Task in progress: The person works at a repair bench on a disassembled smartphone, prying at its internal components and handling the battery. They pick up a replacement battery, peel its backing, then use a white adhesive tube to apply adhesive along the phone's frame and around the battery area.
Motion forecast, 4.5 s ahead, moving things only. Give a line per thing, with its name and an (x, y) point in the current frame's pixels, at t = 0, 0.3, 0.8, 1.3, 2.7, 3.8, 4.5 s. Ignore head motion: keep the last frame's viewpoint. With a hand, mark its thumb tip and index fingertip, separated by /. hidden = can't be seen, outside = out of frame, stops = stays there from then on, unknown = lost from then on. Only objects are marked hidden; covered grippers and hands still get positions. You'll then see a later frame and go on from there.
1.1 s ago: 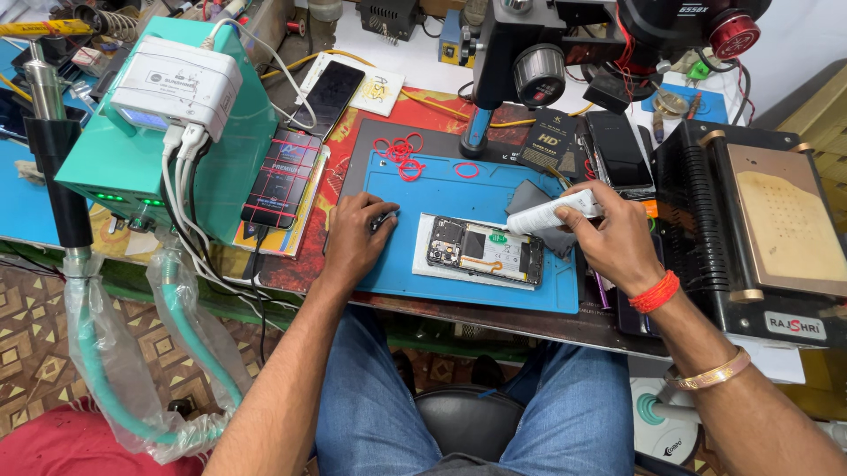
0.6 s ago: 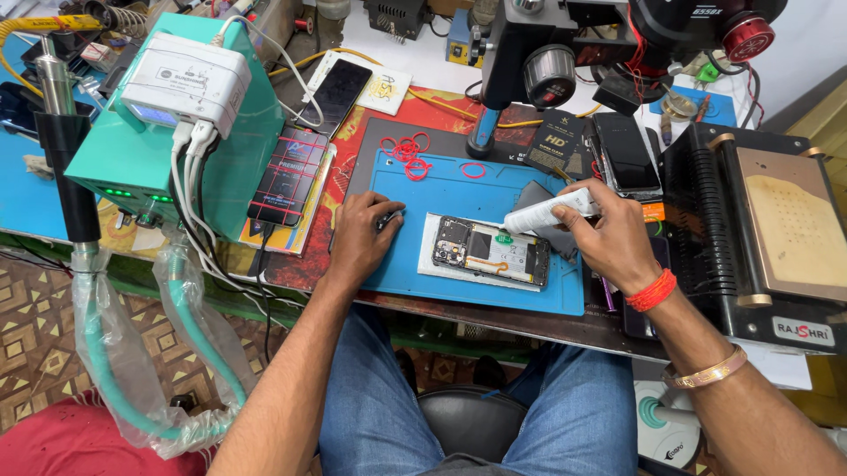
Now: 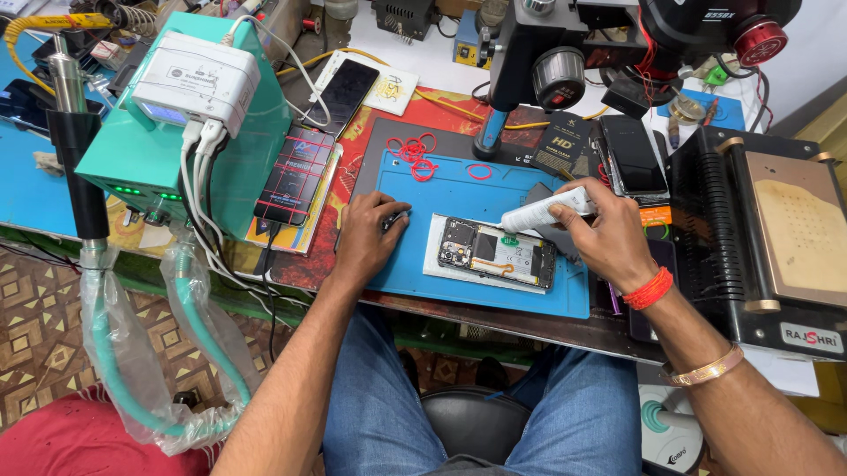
white adhesive tube: (545, 210) (540, 207) (533, 206) (525, 206) (509, 198) (493, 203) (490, 212)
right hand: (554, 209)/(560, 192) (550, 207)/(555, 192) (542, 205)/(548, 191) (534, 204)/(540, 189) (515, 195)/(523, 181) (500, 199)/(506, 187) (498, 208)/(504, 196)

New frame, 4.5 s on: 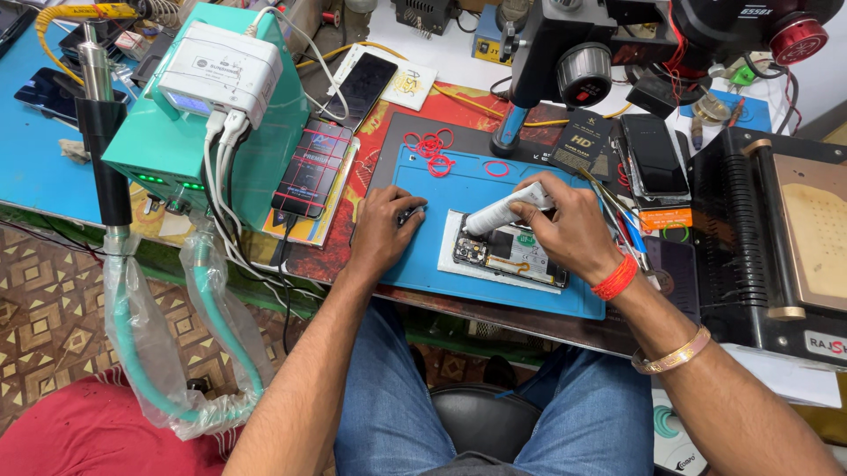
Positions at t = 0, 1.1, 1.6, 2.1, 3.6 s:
white adhesive tube: (506, 210) (500, 224) (499, 229) (505, 236) (569, 246)
right hand: (514, 205)/(520, 194) (509, 221)/(511, 210) (506, 228)/(511, 215) (513, 239)/(516, 222) (579, 246)/(582, 228)

